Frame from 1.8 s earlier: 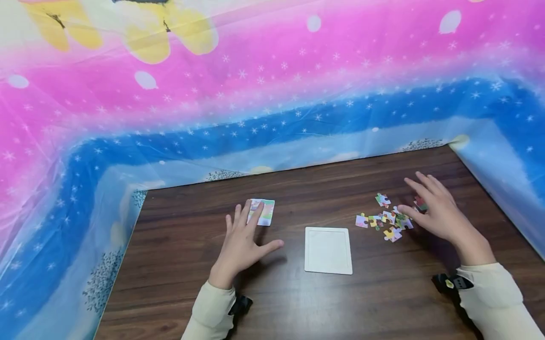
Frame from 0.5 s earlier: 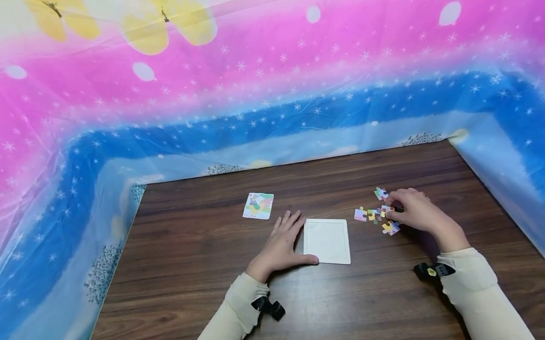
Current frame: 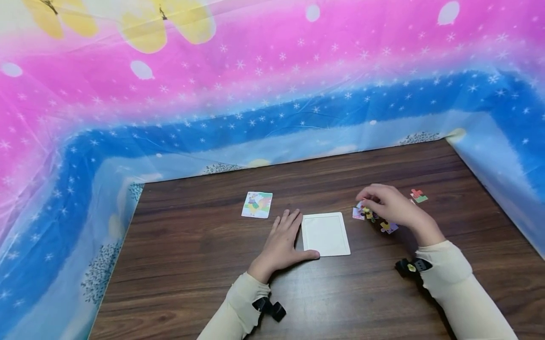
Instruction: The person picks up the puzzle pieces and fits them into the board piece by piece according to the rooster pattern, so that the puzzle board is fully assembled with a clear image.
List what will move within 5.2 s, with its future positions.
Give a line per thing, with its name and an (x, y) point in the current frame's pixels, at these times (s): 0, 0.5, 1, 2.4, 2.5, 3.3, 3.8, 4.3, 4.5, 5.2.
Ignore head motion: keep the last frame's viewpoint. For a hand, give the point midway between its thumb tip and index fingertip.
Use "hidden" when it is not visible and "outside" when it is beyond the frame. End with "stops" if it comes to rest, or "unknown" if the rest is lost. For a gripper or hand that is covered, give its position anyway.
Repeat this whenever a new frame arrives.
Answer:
rooster head puzzle piece: (361, 206) (323, 220) (314, 224) stops
light blue puzzle piece: (380, 192) (380, 192) (380, 192) (379, 192) (379, 193) (355, 191) (323, 217) (322, 218) stops
right hand: (350, 201) (311, 212) (301, 215) (366, 186) (369, 189) (345, 192) (313, 215) (310, 218) stops

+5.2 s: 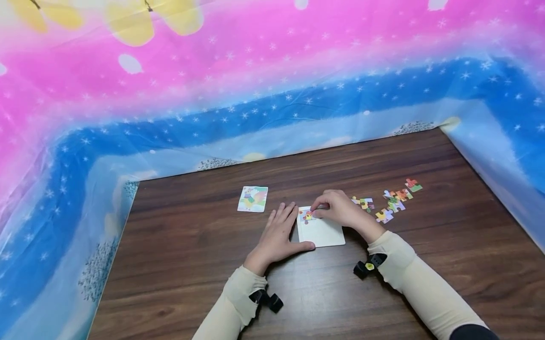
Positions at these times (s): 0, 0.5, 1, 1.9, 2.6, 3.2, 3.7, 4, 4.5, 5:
green rooster body puzzle piece: (391, 198) (391, 198) (391, 198) (382, 190) (330, 199) (319, 219) (318, 222) (318, 220) (326, 221) (317, 220)
right hand: (304, 210) (330, 181) (384, 172) (365, 186) (326, 198) (312, 219) (311, 218) (305, 210) (308, 210) (307, 215)

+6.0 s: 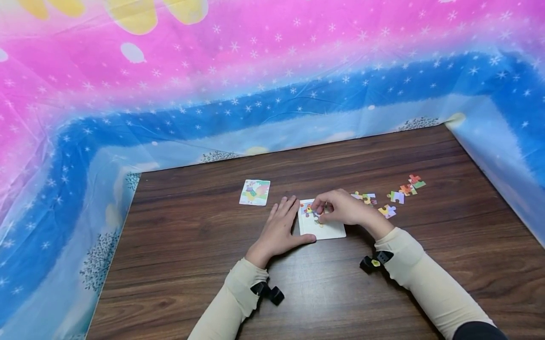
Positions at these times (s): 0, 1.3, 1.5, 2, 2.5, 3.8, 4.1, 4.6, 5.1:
orange tail puzzle piece: (407, 190) (407, 190) (407, 190) (407, 190) (405, 187) (326, 214) stops
right hand: (308, 213) (399, 183) (404, 180) (404, 178) (398, 186) (323, 212) (322, 212) (317, 214) (349, 180)

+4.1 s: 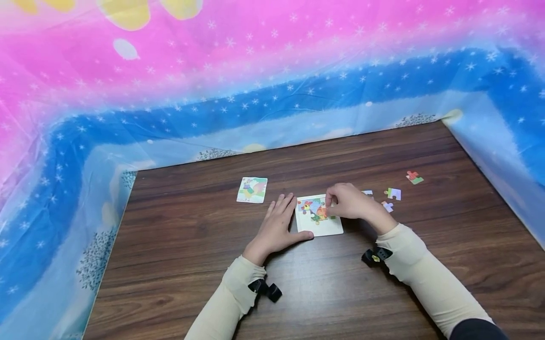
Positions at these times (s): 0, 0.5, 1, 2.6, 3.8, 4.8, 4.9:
yellow and lilac puzzle piece: (387, 206) (387, 206) (387, 206) (374, 214) (316, 226) stops
right hand: (320, 209) (315, 211) (346, 177) (365, 215) (311, 226) stops

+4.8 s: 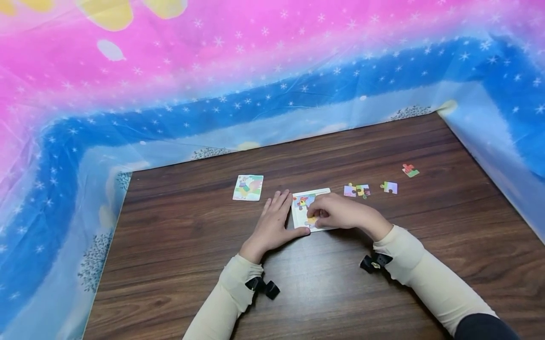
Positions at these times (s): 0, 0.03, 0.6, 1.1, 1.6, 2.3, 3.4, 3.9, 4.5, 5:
yellow and green puzzle piece: (363, 190) (363, 190) (363, 190) (362, 189) (352, 184) (313, 210) (302, 212) stops
lilac and green corner puzzle piece: (390, 188) (390, 188) (390, 188) (390, 188) (390, 188) (390, 188) (390, 188) (390, 188) (387, 187) (351, 195)
right hand: (305, 219) (305, 219) (306, 219) (351, 192) (344, 187) (299, 198) (291, 210) (309, 189) (378, 187) (343, 196)

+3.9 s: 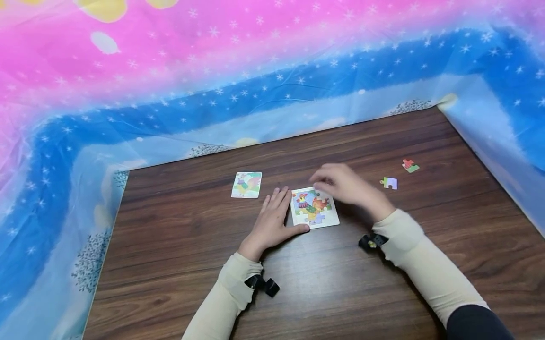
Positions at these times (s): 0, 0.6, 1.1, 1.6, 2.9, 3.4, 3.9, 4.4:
lilac and green corner puzzle piece: (389, 183) (387, 182) (349, 190) (330, 203) (315, 207) (328, 209) (327, 215) (327, 217)
right hand: (307, 186) (377, 183) (342, 192) (321, 201) (309, 203) (319, 201) (319, 209) (320, 209)

